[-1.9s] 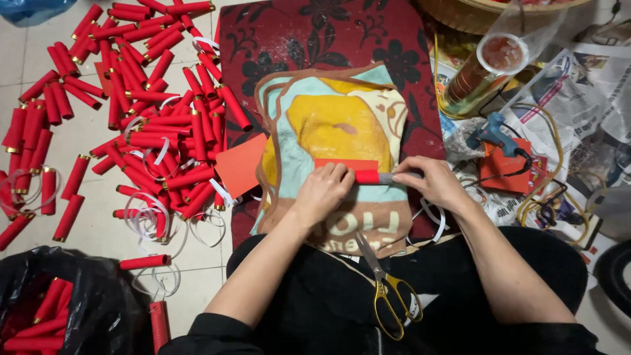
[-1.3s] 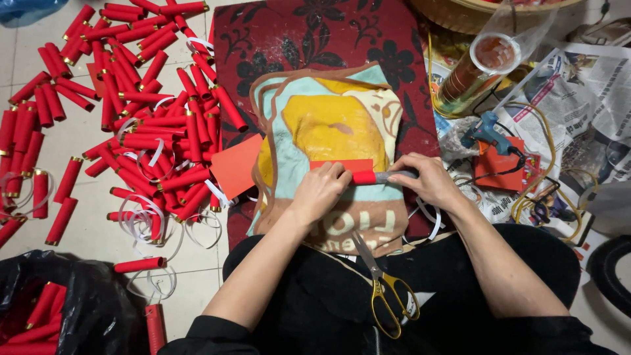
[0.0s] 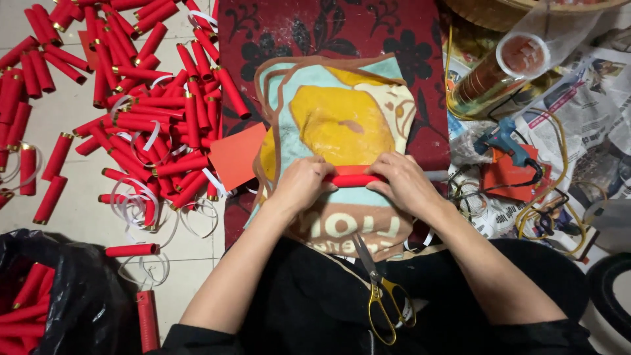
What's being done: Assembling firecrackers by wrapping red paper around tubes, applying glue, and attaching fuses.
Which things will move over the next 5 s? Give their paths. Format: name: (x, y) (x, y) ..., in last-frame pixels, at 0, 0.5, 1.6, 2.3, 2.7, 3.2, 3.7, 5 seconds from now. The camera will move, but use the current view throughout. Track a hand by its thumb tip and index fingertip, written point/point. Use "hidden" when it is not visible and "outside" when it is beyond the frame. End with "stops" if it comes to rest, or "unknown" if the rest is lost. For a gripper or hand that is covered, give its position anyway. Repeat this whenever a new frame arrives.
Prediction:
blue hot glue gun: (504, 140) (504, 140) (504, 140) (504, 140) (507, 136) (430, 152) (362, 172) (522, 146)
left hand: (333, 188)/(333, 177) (330, 193)/(330, 180) (331, 192)/(330, 183) (357, 211)/(362, 179) (358, 207)/(361, 176) (355, 208)/(357, 175) (362, 210)/(357, 179) (371, 200)/(358, 165)
right hand: (369, 187)/(371, 178) (381, 188)/(384, 167) (367, 189)/(367, 180) (412, 159)/(411, 148) (493, 152)/(525, 162) (429, 173)/(421, 162) (367, 183)/(370, 176) (513, 159)/(542, 174)

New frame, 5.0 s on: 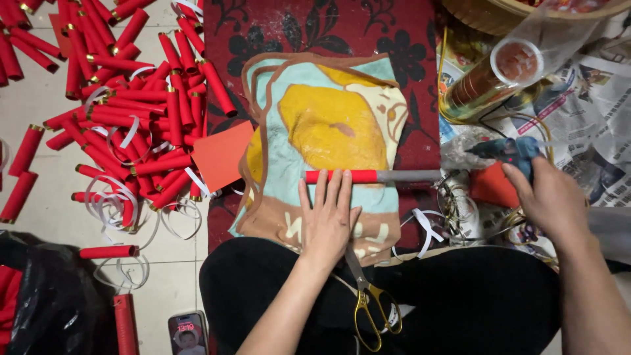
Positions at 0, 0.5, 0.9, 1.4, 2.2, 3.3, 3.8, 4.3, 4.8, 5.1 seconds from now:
grey rolling rod: (374, 177) (373, 175) (374, 173) (379, 181) (375, 165) (337, 203) (338, 218) (333, 226) (330, 220) (326, 221)
red wrapping paper: (340, 177) (340, 175) (339, 172) (347, 176) (367, 127) (322, 158) (347, 187) (332, 191) stops
blue hot glue gun: (513, 154) (498, 149) (491, 156) stops
gold tape strip with white backing: (426, 227) (426, 227) (426, 227) (426, 227) (426, 227) (411, 239) (384, 190) (379, 195) (376, 189) (373, 188)
left hand: (361, 206)/(348, 171) (357, 201)/(349, 167) (353, 193)/(349, 164) (335, 198)/(316, 139) (331, 171)/(332, 141) (321, 153)/(324, 142) (353, 197)/(365, 175) (335, 182)/(354, 167) (342, 183)/(355, 164) (341, 186)/(351, 165)
right hand: (504, 167)/(531, 183) (432, 167)/(433, 152) (358, 179)/(357, 172) (372, 186)/(369, 178) (376, 156)/(374, 133) (408, 263)/(415, 256) (375, 222)/(368, 208) (361, 203)/(363, 184) (364, 200)/(365, 185) (362, 194)/(368, 192)

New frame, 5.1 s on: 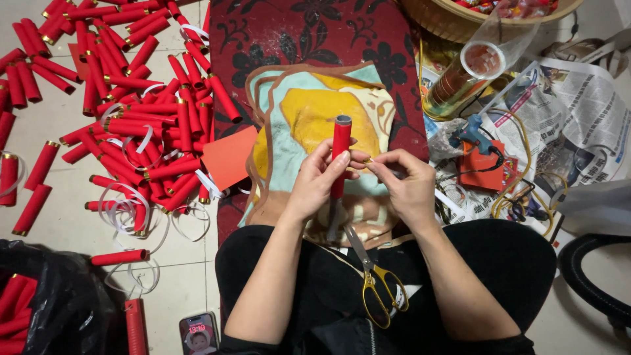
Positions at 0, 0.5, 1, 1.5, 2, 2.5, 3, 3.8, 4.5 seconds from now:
grey rolling rod: (337, 187) (333, 179) (335, 181) (334, 182) (330, 183) (327, 188) (331, 197) (334, 201) (335, 204)
red wrapping paper: (340, 160) (338, 154) (342, 154) (341, 156) (335, 161) (328, 170) (332, 179) (334, 182) (334, 185)
gold tape strip with white backing: (375, 164) (369, 151) (368, 151) (369, 152) (387, 153) (383, 156) (379, 153) (389, 145) (374, 142)
left hand: (348, 154)/(355, 138) (346, 154)/(344, 128) (343, 150)/(352, 127) (344, 150)/(353, 135) (336, 146)/(350, 133) (330, 142)/(340, 128) (330, 148)/(336, 139) (328, 148)/(343, 135) (339, 154)/(335, 142)
right hand: (366, 162)/(371, 159) (362, 150)/(360, 145) (359, 150)/(360, 145) (357, 153)/(358, 149) (366, 152)/(365, 152) (363, 158)/(368, 157) (383, 154)/(385, 158) (396, 146)/(400, 158) (375, 143)/(381, 153)

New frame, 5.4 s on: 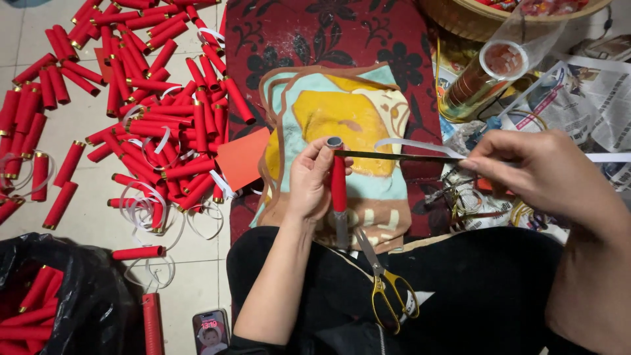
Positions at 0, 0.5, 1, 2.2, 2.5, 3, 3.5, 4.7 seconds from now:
grey rolling rod: (339, 197) (345, 216) (356, 207) (339, 209) (340, 216) (341, 218) (342, 218) (309, 192)
red wrapping paper: (337, 178) (342, 194) (347, 178) (330, 186) (329, 192) (332, 198) (334, 198) (279, 158)
gold-handled scissors: (384, 279) (384, 279) (384, 279) (384, 279) (385, 278) (363, 228) (354, 211) (383, 285)
gold tape strip with white backing: (434, 157) (416, 137) (404, 126) (393, 145) (396, 149) (392, 151) (385, 150) (456, 100)
left hand: (329, 149)/(336, 141) (346, 156)/(348, 155) (341, 142)/(339, 139) (327, 161)/(341, 153) (321, 171)/(339, 158) (321, 179)/(341, 160) (325, 180)/(346, 151) (276, 128)/(285, 121)
right hand: (467, 169)/(478, 177) (434, 138)/(445, 153) (412, 129)/(421, 137) (396, 239)/(397, 235) (390, 305)/(388, 269) (359, 246)/(358, 218) (345, 230)/(348, 200) (335, 236)/(328, 239)

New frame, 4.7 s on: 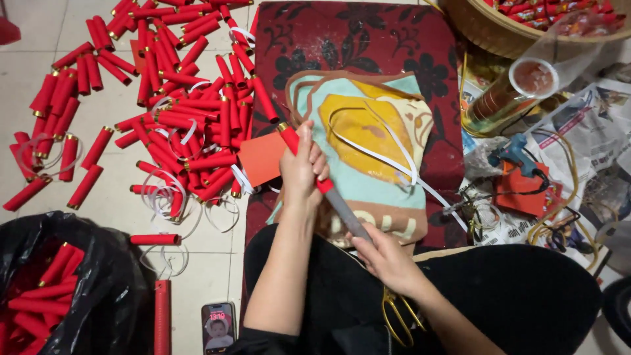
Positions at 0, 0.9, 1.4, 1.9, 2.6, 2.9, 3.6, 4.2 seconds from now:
grey rolling rod: (331, 193) (422, 106) (435, 124) (387, 174) (403, 164) (409, 173) (402, 170) (400, 176)
red wrapping paper: (262, 159) (266, 151) (301, 94) (372, 163) (374, 165) (380, 168) (374, 167) (372, 172)
left hand: (305, 128)/(313, 122) (272, 179)/(272, 166) (283, 112)/(292, 107) (363, 181)/(360, 184) (370, 169)/(367, 166) (371, 169)/(367, 167) (367, 166)/(364, 158) (354, 176)/(352, 178)
right hand: (353, 239)/(345, 241) (422, 145)/(423, 140) (441, 166)/(451, 143) (415, 185)/(411, 171) (393, 180)/(394, 160) (418, 179)/(415, 169) (385, 181)/(381, 172) (386, 184)/(386, 174)

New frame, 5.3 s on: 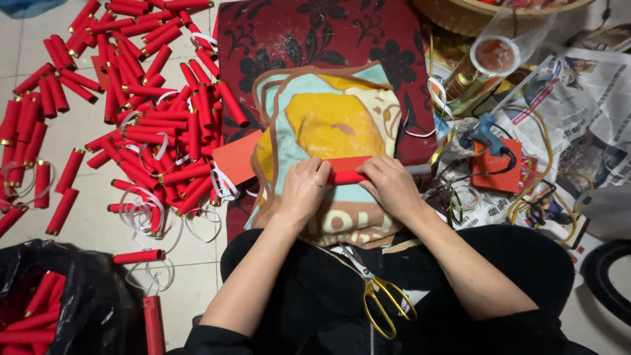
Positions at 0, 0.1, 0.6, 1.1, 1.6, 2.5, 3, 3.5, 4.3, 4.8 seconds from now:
grey rolling rod: (373, 174) (372, 173) (373, 169) (374, 171) (371, 166) (372, 167) (369, 169) (369, 170) (366, 163) (370, 166)
left hand: (327, 189)/(324, 175) (328, 190)/(324, 175) (327, 182)/(326, 170) (330, 183)/(328, 172) (329, 172)/(327, 169) (346, 174)/(349, 168) (344, 174)/(348, 169) (344, 174)/(348, 170) (351, 184)/(357, 161) (345, 171)/(347, 168)
right hand: (360, 182)/(360, 172) (359, 181)/(359, 171) (359, 176)/(362, 168) (361, 182)/(365, 167) (362, 173)/(366, 165) (397, 170)/(395, 161) (397, 173)/(396, 164) (396, 177)/(397, 165) (364, 170)/(365, 166) (373, 170)/(372, 160)

